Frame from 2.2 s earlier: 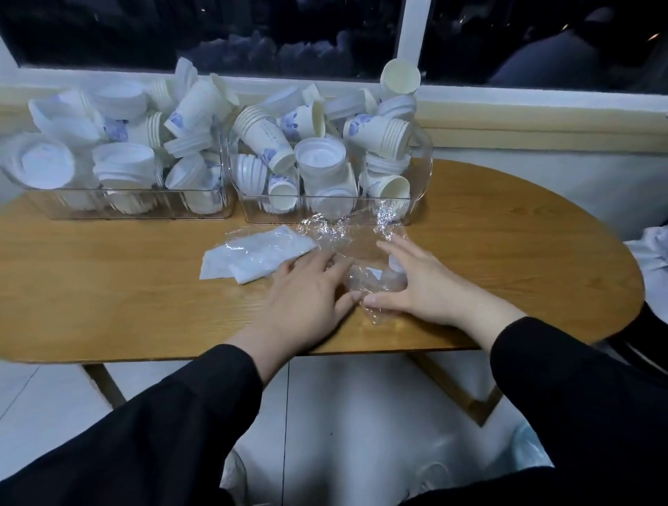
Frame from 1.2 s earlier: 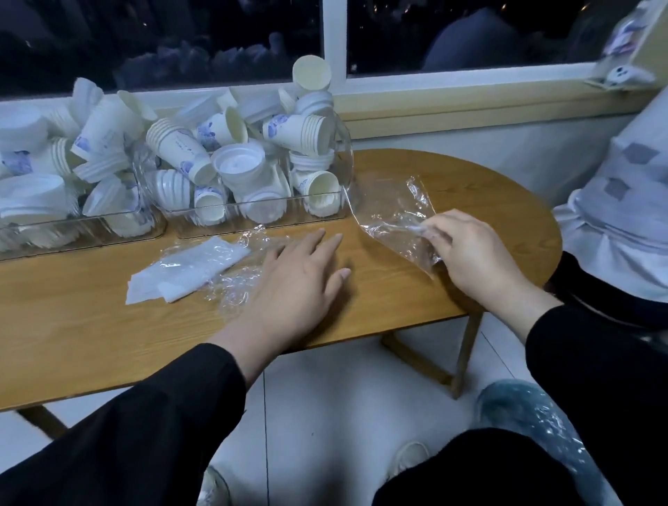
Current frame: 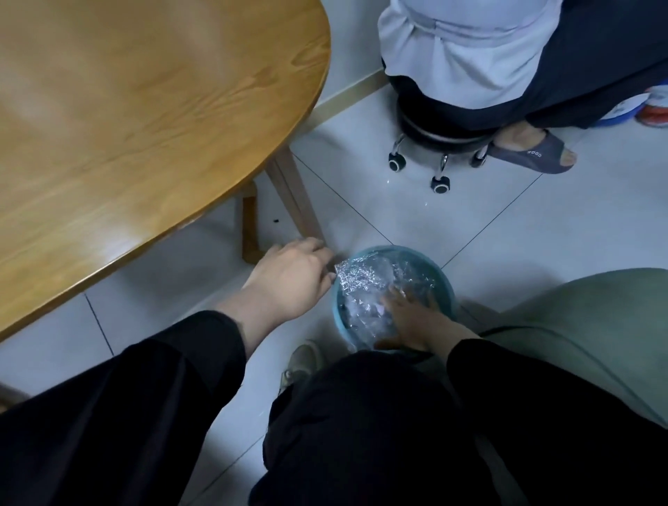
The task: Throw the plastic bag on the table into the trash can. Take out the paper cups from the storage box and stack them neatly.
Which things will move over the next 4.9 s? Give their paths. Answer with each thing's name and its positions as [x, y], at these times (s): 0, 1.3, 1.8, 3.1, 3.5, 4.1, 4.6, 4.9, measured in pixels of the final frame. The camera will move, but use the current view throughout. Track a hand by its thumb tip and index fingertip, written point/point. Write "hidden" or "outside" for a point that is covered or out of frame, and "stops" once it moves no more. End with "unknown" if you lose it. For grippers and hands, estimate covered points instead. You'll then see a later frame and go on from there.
white and clear plastic wrapper: hidden outside outside [367, 296] [371, 300] [371, 300] hidden hidden
left hand: [333, 272]/[329, 255] outside outside [316, 263]/[316, 253] [313, 263]/[314, 248] [272, 300]/[282, 258] outside outside
right hand: [374, 342]/[382, 288] outside outside [386, 310]/[386, 290] [386, 318]/[389, 283] [377, 215]/[374, 196] outside outside

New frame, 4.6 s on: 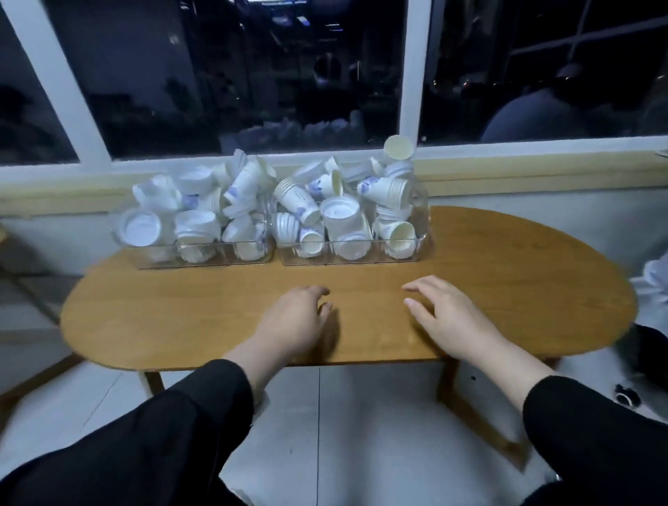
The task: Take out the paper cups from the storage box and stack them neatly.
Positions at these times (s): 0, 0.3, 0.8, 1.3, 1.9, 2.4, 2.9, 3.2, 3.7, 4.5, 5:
stack of white lids: [340, 212] [340, 212] [339, 211] [338, 211] [326, 290] [328, 286] [329, 288] [378, 279] [433, 267] [425, 265] [420, 265]
left hand: [330, 300]/[328, 290] [304, 303]/[301, 302] [310, 273]/[309, 277] [306, 269]/[307, 272] [295, 267]/[298, 258] [320, 292]/[318, 275] [318, 298]/[318, 286] [345, 292]/[347, 265] [361, 274]/[359, 264] [278, 265]/[275, 253] [275, 257]/[272, 246]
right hand: [409, 298]/[403, 288] [358, 289]/[356, 281] [327, 223]/[338, 187] [331, 228]/[336, 199] [315, 316]/[318, 273] [321, 308]/[331, 272] [326, 309]/[330, 288] [374, 298]/[379, 281] [428, 283]/[437, 265] [282, 211]/[280, 176] [281, 198]/[291, 189]

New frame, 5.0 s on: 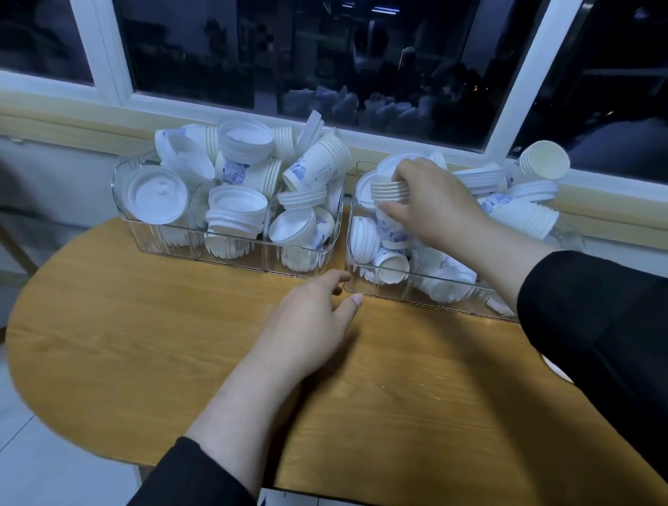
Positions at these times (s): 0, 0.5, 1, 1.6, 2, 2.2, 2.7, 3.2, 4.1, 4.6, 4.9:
stack of blue-flowered paper cups: [392, 209] [384, 289] [370, 299] [372, 297] [378, 298] [378, 297] [383, 297] [380, 296] [327, 306] [318, 294] [321, 294]
stack of blue-flowered paper cups: [521, 216] [521, 216] [521, 216] [514, 217] [517, 220] [521, 224] [516, 223] [505, 230] [336, 263] [323, 256] [328, 254]
stack of white lids: [482, 179] [482, 179] [482, 179] [482, 179] [482, 179] [482, 179] [482, 179] [482, 179] [482, 179] [430, 241] [430, 244]
left hand: [359, 292]/[351, 270] [404, 331]/[366, 252] [374, 319]/[353, 249] [386, 309]/[366, 259] [392, 311]/[371, 258] [393, 311]/[373, 262] [402, 315]/[377, 273] [398, 308]/[372, 270] [350, 306]/[315, 241] [341, 296]/[292, 229] [333, 284]/[298, 229]
right hand: [381, 200]/[399, 191] [396, 302]/[412, 307] [443, 275]/[438, 259] [546, 233]/[539, 213] [546, 232]/[527, 218] [555, 231]/[536, 216] [556, 225]/[543, 214] [540, 222]/[557, 199] [358, 268]/[338, 255] [408, 238]/[431, 216] [435, 239]/[441, 215]

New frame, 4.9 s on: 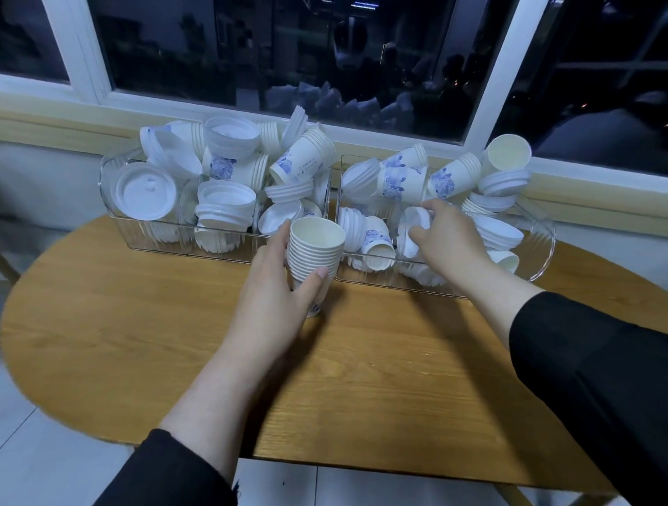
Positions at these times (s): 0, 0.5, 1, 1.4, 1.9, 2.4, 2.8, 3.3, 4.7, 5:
stack of white lids: [413, 232] [459, 205] [488, 318] [576, 299] [567, 316] stops
stack of white lids: [497, 232] [497, 232] [497, 232] [497, 232] [497, 232] [497, 232] [491, 231] [573, 249] [581, 304] [581, 304]
stack of blue-flowered paper cups: [502, 262] [502, 262] [502, 262] [502, 262] [502, 262] [502, 262] [502, 262] [502, 262] [490, 256] [515, 225]
left hand: [322, 270]/[287, 219] [315, 244]/[296, 217] [456, 304]/[471, 296] [524, 298]/[516, 277] [537, 330]/[539, 293] [492, 305]/[505, 278] [443, 292]/[453, 275] [473, 302]/[482, 284] [418, 297]/[431, 273] [420, 293]/[425, 265]
right hand: [417, 227]/[422, 204] [485, 200]/[480, 178] [494, 313]/[492, 292] [591, 299]/[586, 290] [587, 296]/[577, 279] [587, 288]/[577, 269] [489, 249]/[497, 230] [580, 272]/[569, 246] [515, 258]/[511, 262] [553, 221]/[530, 215]

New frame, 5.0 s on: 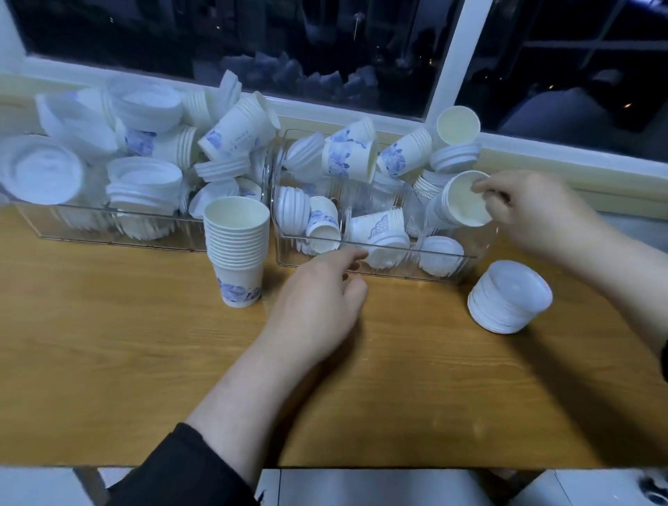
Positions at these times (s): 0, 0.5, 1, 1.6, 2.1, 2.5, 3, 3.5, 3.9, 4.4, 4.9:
stack of blue-flowered paper cups: [239, 276] [239, 276] [234, 278] [227, 279] [220, 281] [220, 281] [220, 281] [231, 280] stops
stack of blue-flowered paper cups: [237, 227] [237, 227] [235, 237] [233, 240] [231, 242] stops
stack of blue-flowered paper cups: [460, 201] [293, 248] [236, 165] [227, 210] [231, 207] [231, 207] [231, 207] [233, 208] [231, 218] stops
stack of blue-flowered paper cups: [376, 226] [376, 226] [376, 226] [376, 226] [376, 227] [382, 205] [314, 240] [259, 114] [233, 167] [230, 187] [230, 187]
left hand: [356, 276]/[364, 246] [323, 283]/[293, 218] [201, 247]/[159, 181] [231, 242]/[233, 224] [335, 294]/[331, 282] [329, 285]/[329, 278] [232, 269]/[224, 300] [220, 256]/[181, 204] [221, 263]/[196, 206] [300, 266]/[303, 264] [347, 259]/[340, 263]
right hand: [494, 195]/[474, 190] [287, 252]/[288, 248] [218, 142]/[250, 167] [415, 199]/[407, 203] [404, 219]/[386, 219] [398, 189]/[391, 179] [333, 238]/[321, 218] [294, 115]/[274, 69] [248, 167]/[227, 138] [401, 228]/[393, 215] [388, 235]/[379, 227]

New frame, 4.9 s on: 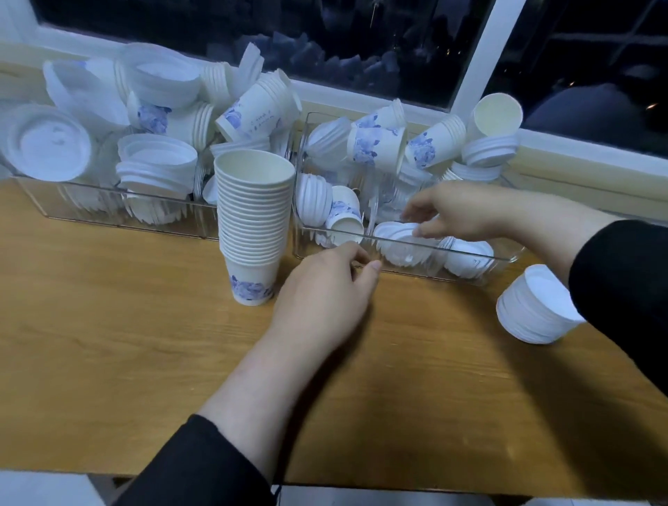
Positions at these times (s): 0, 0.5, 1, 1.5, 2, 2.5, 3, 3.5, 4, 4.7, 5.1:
small stack of white lids: [407, 242] [396, 236] [363, 289] [355, 292] [358, 294] [416, 323] [449, 321] [608, 272] [559, 296] [614, 307] hidden
small stack of white lids: [389, 236] [389, 236] [389, 236] [390, 247] [421, 198] [432, 320] [456, 316] [620, 265] [567, 287] [607, 296] hidden
left hand: [375, 257]/[366, 260] [355, 228]/[369, 257] [337, 298]/[349, 285] [330, 297]/[343, 289] [334, 295]/[346, 283] [392, 279]/[417, 294] [449, 311]/[457, 309] [553, 255]/[549, 270] [539, 281]/[515, 291] [552, 255]/[526, 280] [418, 288]/[412, 289]
right hand: [415, 232]/[406, 223] [421, 241]/[416, 236] [418, 217]/[411, 205] [409, 236]/[398, 230] [444, 183]/[436, 171] [438, 304]/[433, 292] [468, 308]/[458, 285] [636, 259]/[618, 246] [593, 288]/[575, 287] outside/[664, 274] [529, 223]/[504, 220]

